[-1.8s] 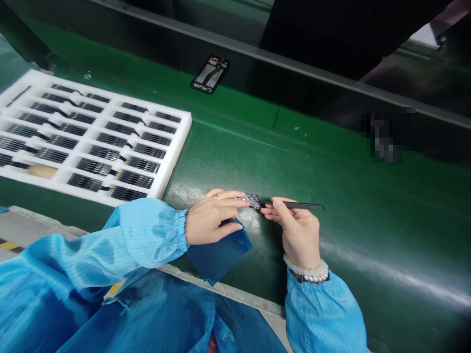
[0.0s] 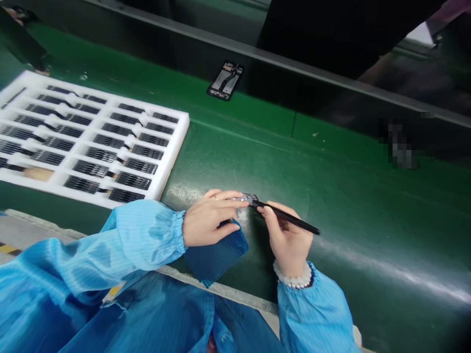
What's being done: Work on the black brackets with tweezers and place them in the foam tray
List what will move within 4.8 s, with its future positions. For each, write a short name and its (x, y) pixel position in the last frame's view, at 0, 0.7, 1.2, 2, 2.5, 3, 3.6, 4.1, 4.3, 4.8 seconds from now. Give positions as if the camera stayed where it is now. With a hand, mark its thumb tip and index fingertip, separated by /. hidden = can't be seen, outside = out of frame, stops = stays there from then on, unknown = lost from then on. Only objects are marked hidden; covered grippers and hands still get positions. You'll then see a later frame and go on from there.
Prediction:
black tweezers: (287, 217) (287, 217) (285, 218) (288, 217) (280, 210) (279, 214) (272, 227) (269, 232) (301, 231) (291, 237)
blue adhesive sheet: (216, 253) (215, 253) (214, 253) (214, 253) (217, 247) (216, 245) (228, 244) (227, 251) stops
black bracket: (247, 199) (247, 199) (247, 199) (247, 199) (242, 199) (248, 205) (262, 197) stops
left hand: (239, 224)/(232, 226) (239, 225)/(232, 226) (238, 225)/(232, 227) (238, 224)/(232, 226) (237, 217)/(235, 216) (236, 217)/(234, 215) (240, 220)/(234, 221) (243, 228)/(242, 226) (243, 229)/(239, 229) (242, 229)/(237, 228)
right hand: (265, 211)/(266, 203) (264, 210)/(265, 203) (264, 211)/(264, 204) (266, 210)/(266, 203) (262, 208)/(263, 197) (260, 213)/(265, 208) (249, 229)/(258, 221) (252, 226)/(254, 223) (286, 226)/(279, 203) (262, 234)/(259, 226)

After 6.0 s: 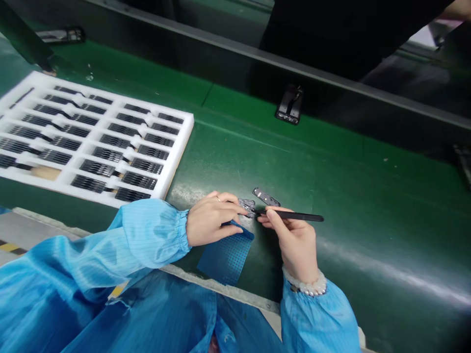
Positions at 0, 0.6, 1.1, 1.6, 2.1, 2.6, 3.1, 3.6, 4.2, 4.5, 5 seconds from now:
black tweezers: (290, 215) (290, 215) (289, 217) (289, 229) (269, 221) (273, 227) (304, 227) (315, 217) (290, 211) (296, 202) (294, 205)
black bracket: (246, 210) (246, 210) (246, 210) (246, 210) (244, 207) (248, 212) (262, 213) (267, 197) (265, 199) (268, 197) (267, 202)
right hand: (267, 210)/(264, 207) (266, 210)/(263, 207) (264, 213)/(262, 210) (265, 221)/(264, 213) (257, 220)/(253, 209) (255, 224)/(256, 221) (275, 220)/(292, 218) (291, 211)/(301, 203) (275, 205)/(279, 202) (279, 198)/(286, 195) (278, 200)/(280, 199)

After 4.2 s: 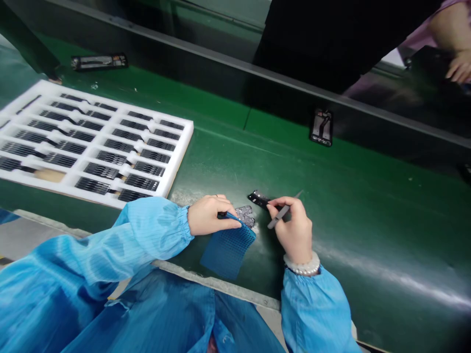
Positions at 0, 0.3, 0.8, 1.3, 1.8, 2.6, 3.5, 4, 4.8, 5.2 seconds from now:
black tweezers: (284, 211) (290, 203) (287, 206) (298, 212) (272, 234) (287, 238) (290, 226) (288, 222) (285, 227) (287, 231)
blue adhesive sheet: (228, 247) (228, 247) (227, 247) (230, 244) (230, 244) (229, 247) (223, 258) (221, 262) stops
left hand: (241, 225)/(237, 223) (240, 226)/(237, 224) (240, 226)/(237, 223) (239, 222)/(236, 220) (240, 225)/(244, 212) (242, 223)/(240, 224) (242, 233)/(238, 234) stops
right hand: (270, 206)/(273, 203) (274, 199)/(280, 196) (273, 202)/(275, 200) (278, 208)/(283, 199) (250, 228)/(256, 222) (258, 233)/(258, 223) (268, 222)/(268, 219) (265, 218)/(265, 216) (262, 221)/(262, 218) (264, 224)/(264, 219)

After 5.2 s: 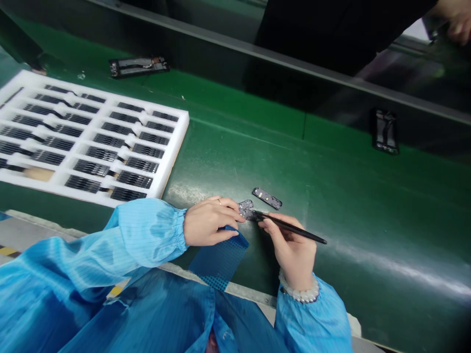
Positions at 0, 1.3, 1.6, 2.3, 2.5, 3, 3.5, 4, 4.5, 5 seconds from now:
black tweezers: (290, 227) (282, 218) (294, 214) (314, 213) (320, 213) (292, 206) (274, 230) (275, 235) (306, 240) (285, 230)
blue adhesive sheet: (219, 261) (222, 253) (223, 252) (226, 250) (231, 247) (231, 247) (237, 240) (236, 250) (234, 248) (230, 251)
black bracket: (247, 215) (248, 214) (255, 207) (263, 200) (266, 198) stops
left hand: (239, 231)/(236, 233) (239, 227)/(238, 225) (240, 227)/(240, 227) (242, 225)/(242, 225) (243, 224)/(242, 223) (242, 225)/(241, 223) (242, 220)/(246, 209) (243, 223)/(245, 210) (245, 227)/(240, 225) (245, 230)/(239, 229)
right hand: (265, 220)/(266, 215) (263, 215)/(270, 209) (269, 209)/(278, 204) unknown

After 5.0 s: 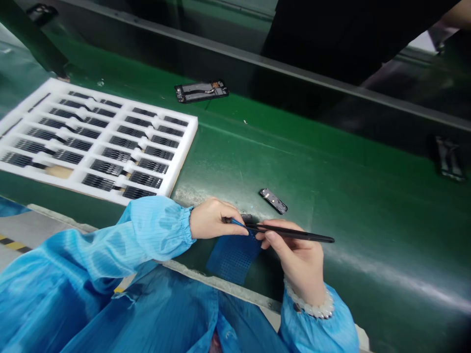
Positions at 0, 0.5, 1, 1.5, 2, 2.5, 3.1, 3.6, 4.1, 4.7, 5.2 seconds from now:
black tweezers: (290, 233) (298, 231) (290, 227) (288, 225) (287, 225) (282, 237) (282, 241) (261, 233) (306, 210) (281, 206) (277, 212)
blue adhesive sheet: (234, 253) (231, 262) (218, 271) (218, 272) (218, 272) (217, 271) (217, 271) (213, 270) stops
black bracket: hidden (247, 221) (247, 221) (247, 221) (247, 221) (247, 221) (247, 221) (249, 225) (275, 199) (266, 203) (265, 206)
left hand: (250, 232)/(244, 232) (246, 246)/(241, 243) (241, 252)/(237, 249) (241, 251)/(237, 248) (241, 251)/(238, 248) (240, 251)/(237, 247) (241, 251)/(238, 248) (237, 252)/(235, 250) stops
right hand: (265, 231)/(263, 223) (275, 228)/(271, 222) (267, 222)/(266, 220) (265, 221)/(264, 219) (264, 222)/(263, 219) (261, 231)/(259, 225) (267, 232)/(262, 218) (254, 235)/(245, 228) (284, 207)/(291, 201) (269, 209)/(266, 200) (267, 211)/(265, 205)

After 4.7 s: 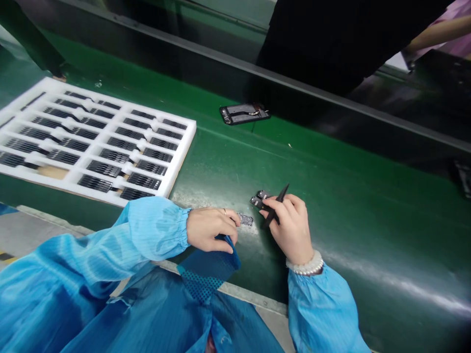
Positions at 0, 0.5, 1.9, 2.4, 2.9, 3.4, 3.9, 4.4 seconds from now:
black tweezers: (275, 208) (271, 213) (307, 203) (294, 236) (284, 234) (280, 233) stops
blue adhesive sheet: (209, 270) (209, 270) (228, 254) (232, 243) (230, 247) (227, 251) stops
black bracket: (261, 205) (260, 207) (274, 197) stops
left hand: (233, 252)/(230, 249) (233, 251)/(230, 250) (241, 235)/(239, 232) (240, 221)/(236, 219) (242, 226)/(235, 224) (241, 229)/(236, 227) (241, 229)/(234, 228) (241, 228)/(232, 229)
right hand: (264, 211)/(261, 202) (262, 212)/(260, 206) (288, 201)/(291, 190) (266, 228)/(267, 215) (256, 231)/(258, 220) (253, 231)/(252, 221) stops

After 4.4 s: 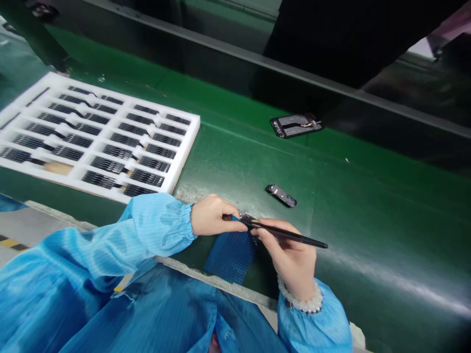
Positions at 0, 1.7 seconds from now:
black tweezers: (287, 233) (289, 219)
blue adhesive sheet: (231, 251) (222, 262)
left hand: (246, 227)/(236, 227) (243, 241)/(235, 238)
right hand: (258, 230)/(257, 221) (265, 216)/(264, 216)

